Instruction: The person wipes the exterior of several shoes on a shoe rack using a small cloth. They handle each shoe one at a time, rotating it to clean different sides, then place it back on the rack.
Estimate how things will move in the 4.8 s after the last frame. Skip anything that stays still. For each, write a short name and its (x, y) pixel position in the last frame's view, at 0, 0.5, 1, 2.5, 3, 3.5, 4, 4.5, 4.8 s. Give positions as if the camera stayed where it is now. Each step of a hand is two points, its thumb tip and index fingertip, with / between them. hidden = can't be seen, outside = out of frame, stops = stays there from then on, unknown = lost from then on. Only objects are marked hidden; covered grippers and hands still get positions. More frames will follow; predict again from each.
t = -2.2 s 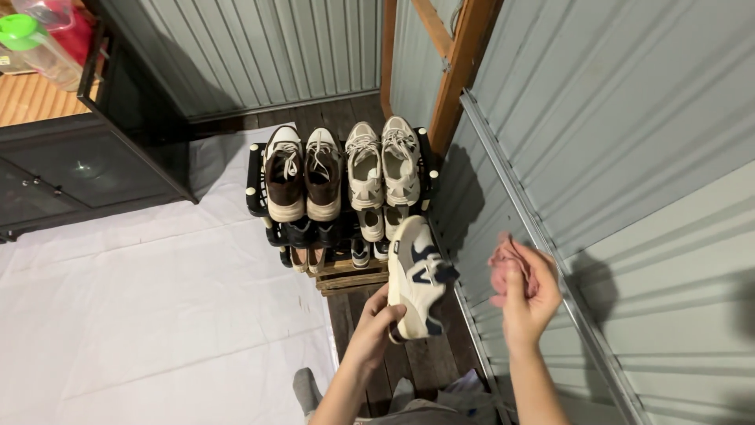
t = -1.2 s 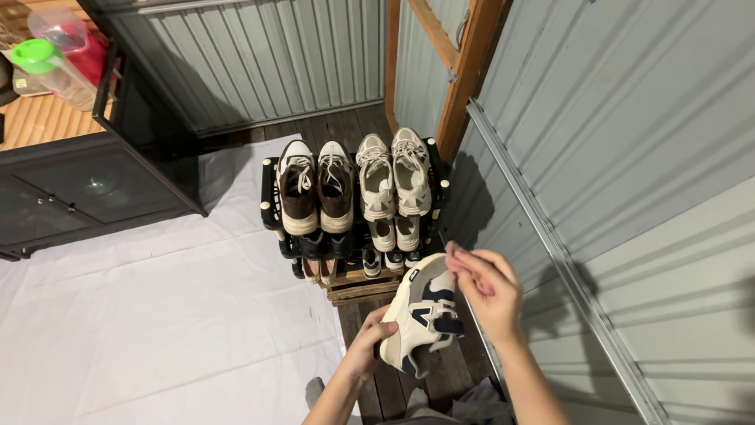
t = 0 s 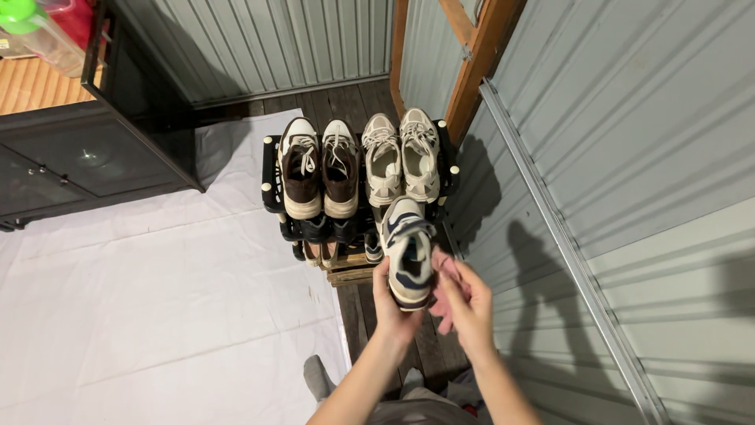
white and navy sneaker: (407, 254) (391, 257) (382, 273) (406, 316) (398, 327) (361, 332) (344, 289) (343, 252) (351, 251)
small pink cloth: (444, 290) (416, 280) (437, 323) (451, 351) (424, 366) (393, 368) (396, 320) (378, 282) (378, 275)
left hand: (390, 256)/(421, 249) (377, 259)/(412, 261) (369, 272)/(385, 263) (404, 319)/(406, 310) (410, 380)/(400, 335) (385, 384)/(370, 363) (360, 332)/(351, 315) (354, 282)/(350, 271) (358, 269)/(355, 258)
right hand: (442, 275)/(441, 255) (420, 295)/(411, 278) (431, 322)/(430, 303) (440, 344)/(435, 318) (413, 362)/(411, 348) (380, 374)/(373, 355) (391, 316)/(391, 298) (375, 279)/(378, 251) (375, 270)/(377, 254)

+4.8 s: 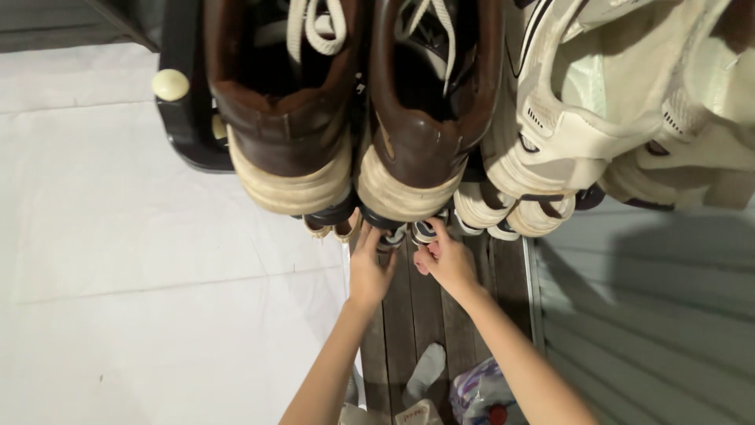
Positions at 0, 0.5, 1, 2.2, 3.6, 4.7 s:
white and navy sneaker: (390, 237) hidden hidden (417, 329) stops
white and navy sneaker: (425, 230) (426, 230) (423, 232) outside hidden hidden
small pink cloth: (423, 259) (422, 255) (423, 262) outside hidden hidden
left hand: (393, 251)/(390, 232) (398, 232)/(388, 219) (395, 245)/(364, 206) outside unknown
right hand: (420, 248)/(425, 219) (424, 243)/(427, 224) (423, 252)/(422, 235) outside unknown

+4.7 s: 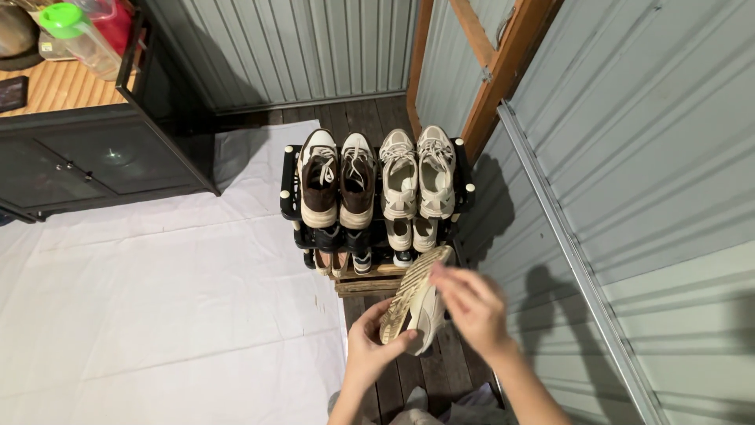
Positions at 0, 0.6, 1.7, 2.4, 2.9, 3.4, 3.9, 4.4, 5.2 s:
white and navy sneaker: (416, 301) (418, 308) (415, 314) (431, 336) (436, 324) (451, 279) (460, 262) (462, 249) (419, 261)
small pink cloth: (446, 281) (458, 269) (439, 326) (480, 354) (485, 352) (516, 303) (523, 293) (539, 311) (499, 316)
left hand: (415, 334)/(398, 302) (411, 342)/(397, 309) (384, 333)/(394, 316) (392, 363)/(408, 328) (401, 349)/(415, 320) (447, 335)/(427, 292) (467, 317)/(438, 275) (469, 294)/(447, 269) (441, 290)/(411, 262)
right hand: (439, 287)/(435, 278) (453, 273)/(449, 261) (444, 341)/(433, 330) (470, 344)/(473, 299) (475, 335)/(467, 302) (499, 309)/(505, 284) (508, 299)/(506, 279) (517, 310)/(514, 289) (483, 312)/(481, 296)

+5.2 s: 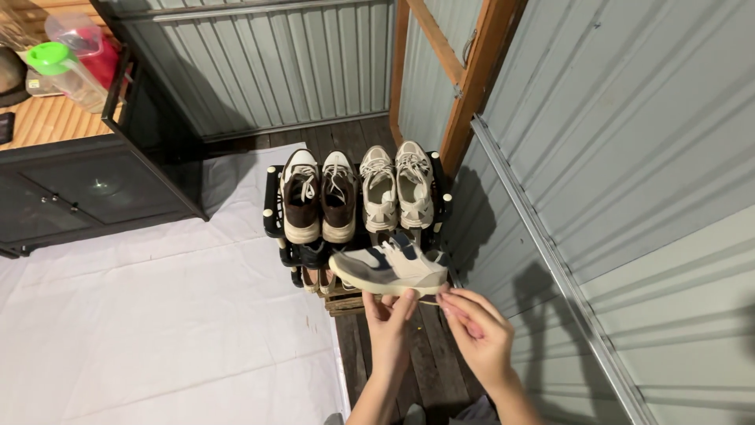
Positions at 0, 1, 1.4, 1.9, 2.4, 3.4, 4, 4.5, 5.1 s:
white and navy sneaker: (389, 267) (330, 288) (314, 292) (313, 300) (317, 302) (376, 308) (385, 335) (388, 338) (392, 343)
small pink cloth: (460, 314) (354, 343) (374, 332) (379, 349) (386, 354) (374, 361) (410, 330) (410, 328) (416, 337)
left hand: (410, 294)/(382, 268) (350, 315)/(325, 291) (324, 318)/(315, 300) (328, 328)/(305, 299) (333, 327)/(316, 305) (373, 357)/(367, 316) (370, 385)/(381, 331) stops
right hand: (445, 311)/(443, 296) (347, 326)/(342, 318) (368, 326)/(369, 314) (365, 335)/(362, 324) (371, 344)/(373, 327) (371, 361)/(362, 350) (396, 323)/(392, 314) (395, 329)/(390, 315) (397, 337)/(391, 321)

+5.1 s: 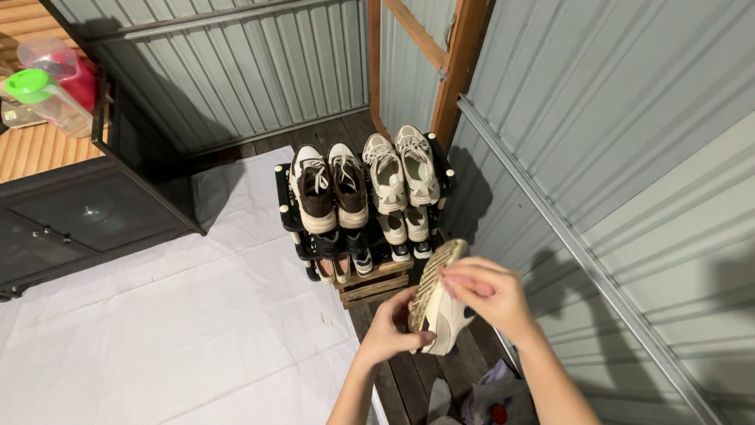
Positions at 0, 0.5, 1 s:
small pink cloth: (468, 284) (491, 259) (491, 265)
left hand: (431, 336)/(428, 289) (436, 348)/(434, 293) (430, 354)/(422, 293)
right hand: (450, 289)/(444, 274) (472, 256)/(471, 244) (474, 260)/(472, 250)

